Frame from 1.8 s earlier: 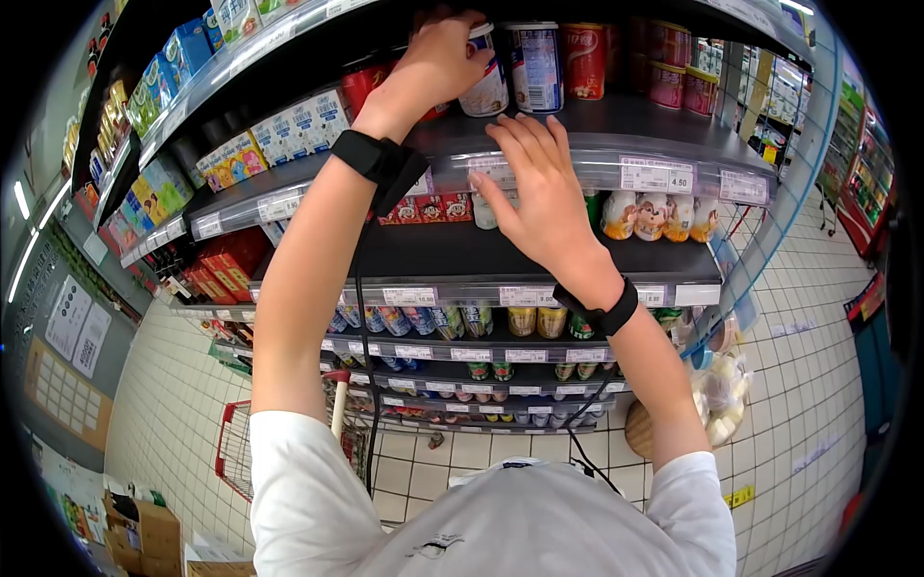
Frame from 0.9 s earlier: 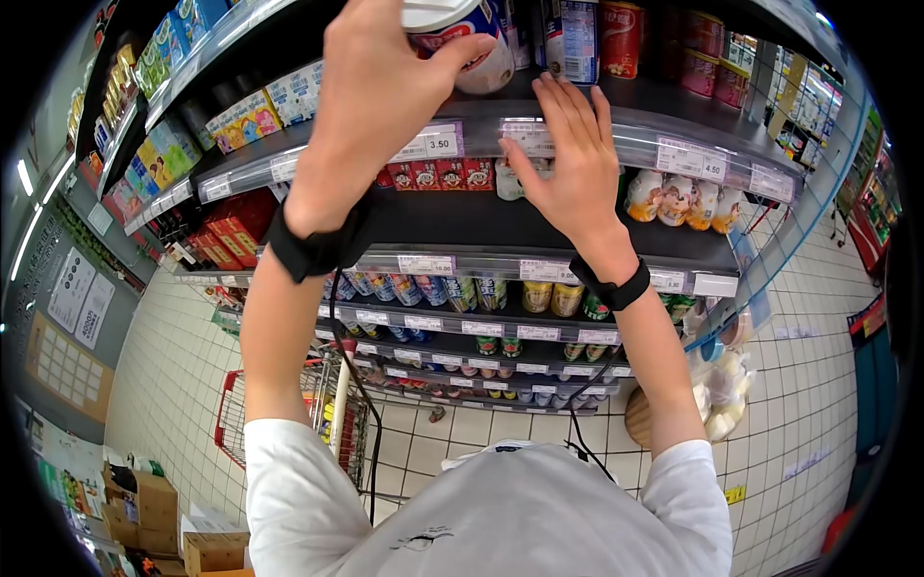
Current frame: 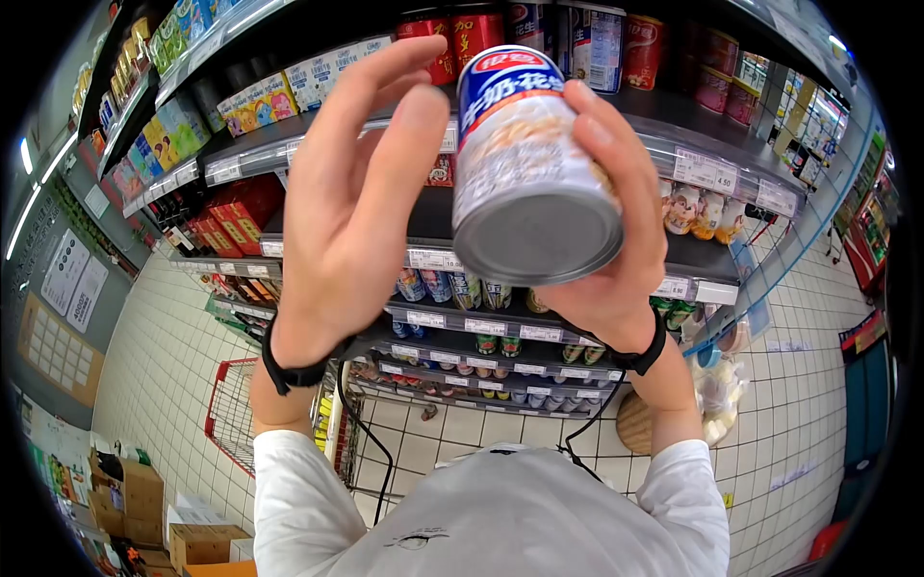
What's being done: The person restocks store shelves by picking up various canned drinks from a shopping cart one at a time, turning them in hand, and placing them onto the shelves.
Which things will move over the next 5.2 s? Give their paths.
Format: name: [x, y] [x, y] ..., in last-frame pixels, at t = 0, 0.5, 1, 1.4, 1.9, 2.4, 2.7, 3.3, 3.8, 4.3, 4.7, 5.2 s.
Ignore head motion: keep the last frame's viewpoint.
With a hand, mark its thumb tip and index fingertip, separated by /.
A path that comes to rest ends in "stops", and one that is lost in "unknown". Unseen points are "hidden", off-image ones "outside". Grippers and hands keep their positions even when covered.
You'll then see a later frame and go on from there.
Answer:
blue and white peanut milk can: [528, 166] [531, 174] [536, 145] [513, 127] [539, 55] [538, 36] [538, 44] [539, 33] [541, 29] [559, 49] [573, 67] [573, 67]
blue and white peanut milk can: [595, 48] [595, 48] [595, 48] [595, 48] [595, 48] [595, 48] [595, 48] [595, 48] [595, 48] [595, 48] [604, 55] [627, 57]
left hand: [449, 83]/[452, 53] [521, 279]/[459, 91] [520, 286]/[454, 72] [437, 84]/[498, 106] [501, 31]/[507, 29] [535, 22]/[507, 2] [533, 33]/[506, 9] [518, 72]/[543, 52] [517, 66]/[536, 44] [589, 48]/[596, 1] [611, 47]/outside [627, 61]/[653, 18]
right hand: [495, 221]/[544, 130] [488, 265]/[578, 71] [507, 221]/[563, 90] [509, 210]/[520, 164] [524, 155]/[560, 21] [543, 62]/[559, 35] [534, 69]/[564, 50] [554, 89]/[541, 57] [551, 76]/[531, 45] [647, 67]/[647, 63] [651, 145]/[667, 138] [636, 169]/[663, 141]

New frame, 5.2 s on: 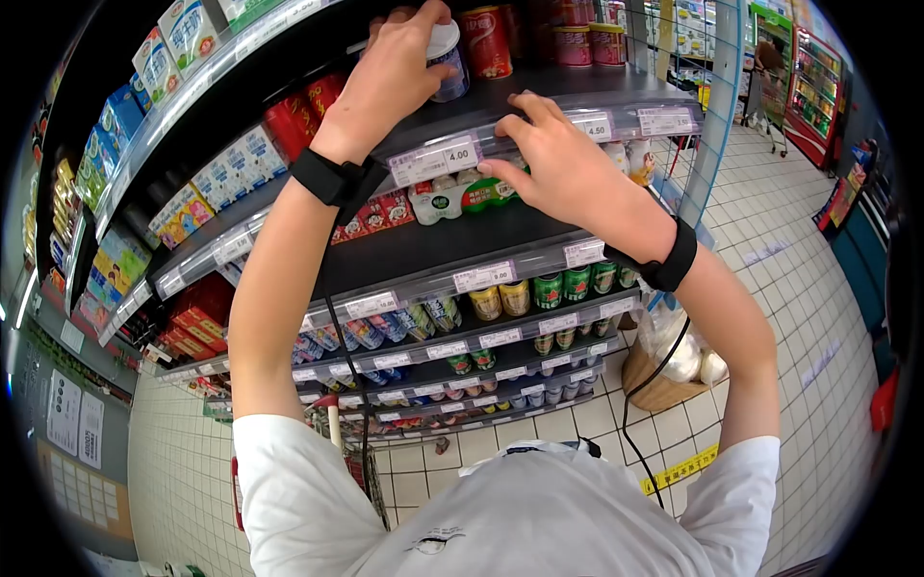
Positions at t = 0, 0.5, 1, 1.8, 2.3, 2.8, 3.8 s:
blue and white peanut milk can: [446, 62] [253, 167] [313, 295] [307, 254] [366, 327] [353, 321] [214, 251]
left hand: [444, 67]/[450, 16] [366, 139]/[290, 53] [225, 236]/[264, 179] [283, 246]/[335, 204] [378, 328]/[330, 238] [372, 331]/[303, 225] [365, 228]/[266, 119]
right hand: [490, 161]/[510, 122] [458, 164]/[461, 70] [368, 335]/[309, 301] [380, 327]/[293, 160] [379, 390]/[278, 257] [375, 380]/[273, 267] [337, 270]/[371, 145]

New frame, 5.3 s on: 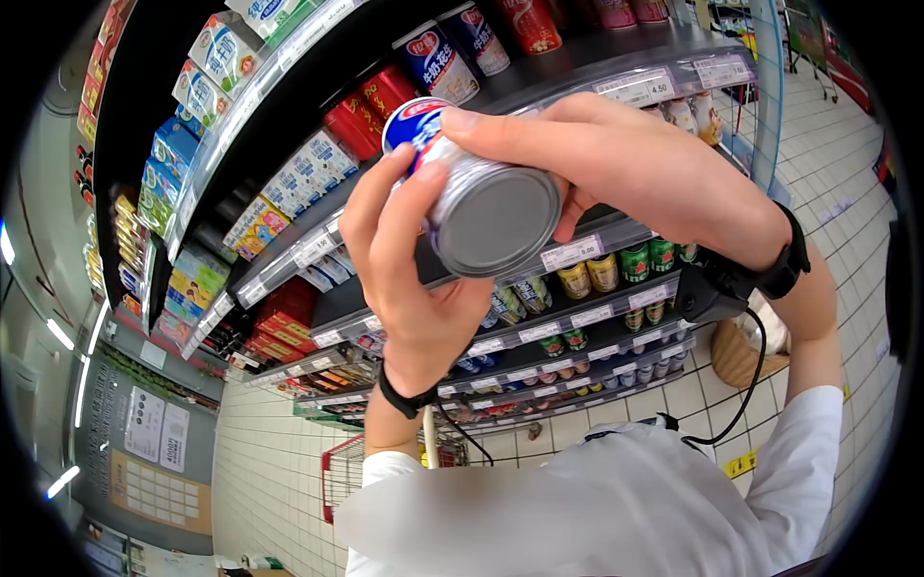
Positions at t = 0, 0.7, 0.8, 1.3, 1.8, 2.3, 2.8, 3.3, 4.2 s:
blue and white peanut milk can: [469, 188] [445, 188] [443, 182] [478, 93] [513, 43] [488, 40] [480, 46] [472, 39] [475, 64]
left hand: [494, 221]/[420, 166] [498, 197]/[387, 209] [495, 192]/[385, 202] [538, 170]/[430, 84] [490, 106]/[480, 40] [487, 85]/[489, 45] [478, 83]/[486, 53] [483, 87]/[493, 62] [452, 318]/[453, 335]
right hand: [463, 128]/[489, 196] [449, 161]/[478, 172] [452, 160]/[475, 165] [502, 93]/[501, 90] [542, 52]/[542, 48] [516, 73]/[510, 30] [517, 76]/[510, 25] [514, 57]/[529, 58] [573, 253]/[611, 248]

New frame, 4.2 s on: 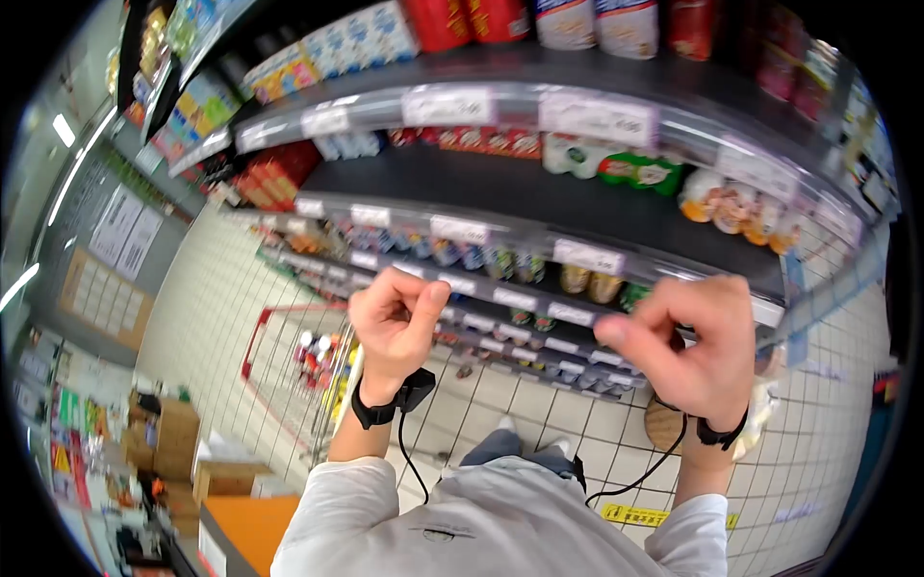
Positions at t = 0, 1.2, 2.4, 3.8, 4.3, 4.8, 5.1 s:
blue and white peanut milk can: hidden [310, 341] [310, 341] [291, 341] [245, 330] [226, 332] [212, 384]
left hand: [434, 277]/[426, 295] [244, 492]/[251, 490] [268, 361]/[272, 362] [295, 342]/[293, 331] [238, 328]/[243, 312] [221, 340]/[228, 317] [203, 366]/[221, 366]
right hand: [600, 314]/[640, 330] [249, 453]/[250, 451] [268, 361]/[275, 362] [296, 370]/[304, 371] [246, 349]/[261, 323] [223, 347]/[242, 327] [211, 409]/[229, 378]

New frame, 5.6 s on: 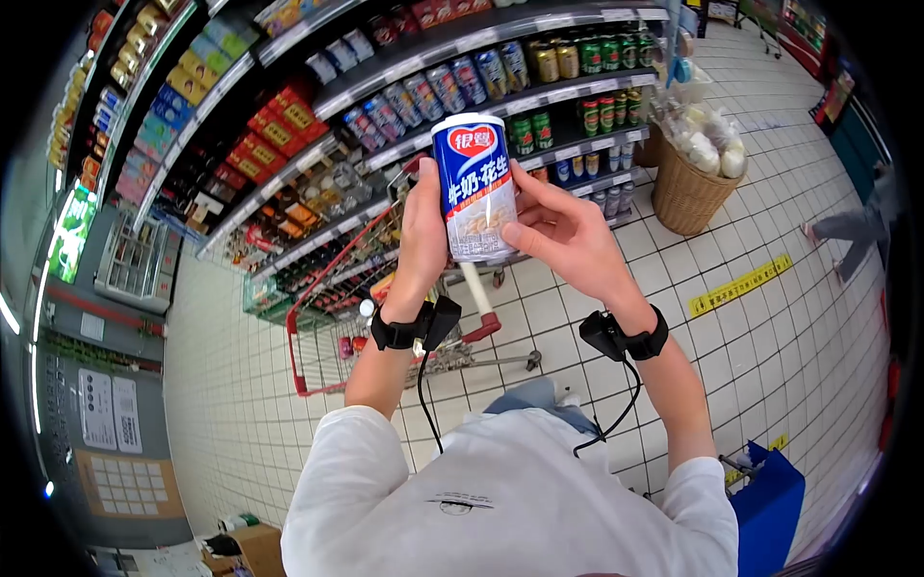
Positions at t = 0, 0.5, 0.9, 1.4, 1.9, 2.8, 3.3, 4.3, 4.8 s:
blue and white peanut milk can: [476, 189] [541, 80] [530, 3] outside outside outside outside outside outside
left hand: [417, 150]/[471, 158] [499, 55]/[530, 78] [525, 8]/outside outside outside outside outside outside [518, 100]/[550, 123]
right hand: [506, 228]/[506, 160] [571, 110]/[566, 62] [557, 29]/outside outside outside outside outside outside outside/[575, 4]

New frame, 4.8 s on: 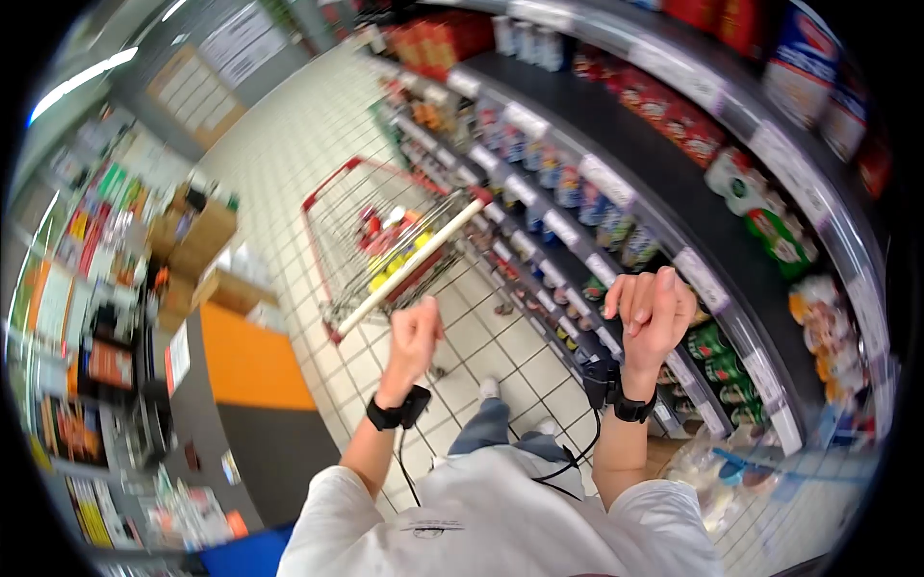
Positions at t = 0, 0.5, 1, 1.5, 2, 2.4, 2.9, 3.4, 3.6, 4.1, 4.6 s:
left hand: [427, 294]/[438, 335] [278, 398]/[282, 416] [224, 435]/[227, 432] [209, 405]/[212, 409] [211, 317]/[213, 317] [225, 253]/[228, 252] [265, 207]/[269, 207] [337, 203]/[341, 205] [373, 217]/[375, 214] [395, 225]/[409, 216] [393, 216]/[404, 209]
right hand: [672, 265]/[645, 315] [378, 315]/[414, 349] [246, 327]/[262, 349] [244, 273]/[255, 291] [274, 215]/[277, 229] [278, 186]/[278, 204] [295, 183]/[291, 199] [357, 208]/[361, 215] [360, 215]/[364, 221] [362, 234]/[364, 237] [365, 235]/[366, 241]

